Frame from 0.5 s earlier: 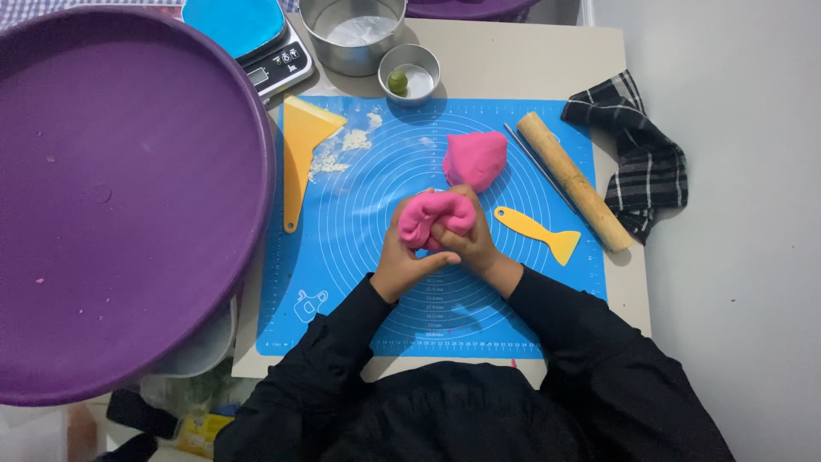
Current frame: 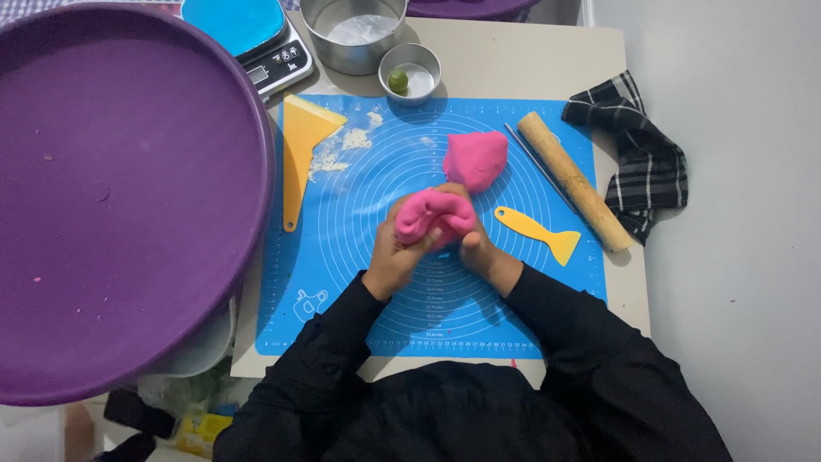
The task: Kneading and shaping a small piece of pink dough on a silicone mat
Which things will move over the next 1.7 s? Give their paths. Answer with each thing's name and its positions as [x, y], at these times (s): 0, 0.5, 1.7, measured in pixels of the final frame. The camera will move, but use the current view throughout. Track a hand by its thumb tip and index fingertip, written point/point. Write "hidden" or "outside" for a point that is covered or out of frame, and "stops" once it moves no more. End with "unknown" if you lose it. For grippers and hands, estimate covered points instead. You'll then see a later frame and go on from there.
left hand: [445, 227]/[432, 192] [436, 223]/[422, 190] [463, 269]/[413, 189]
right hand: [485, 246]/[433, 202] [431, 211]/[431, 201] [424, 230]/[416, 188]

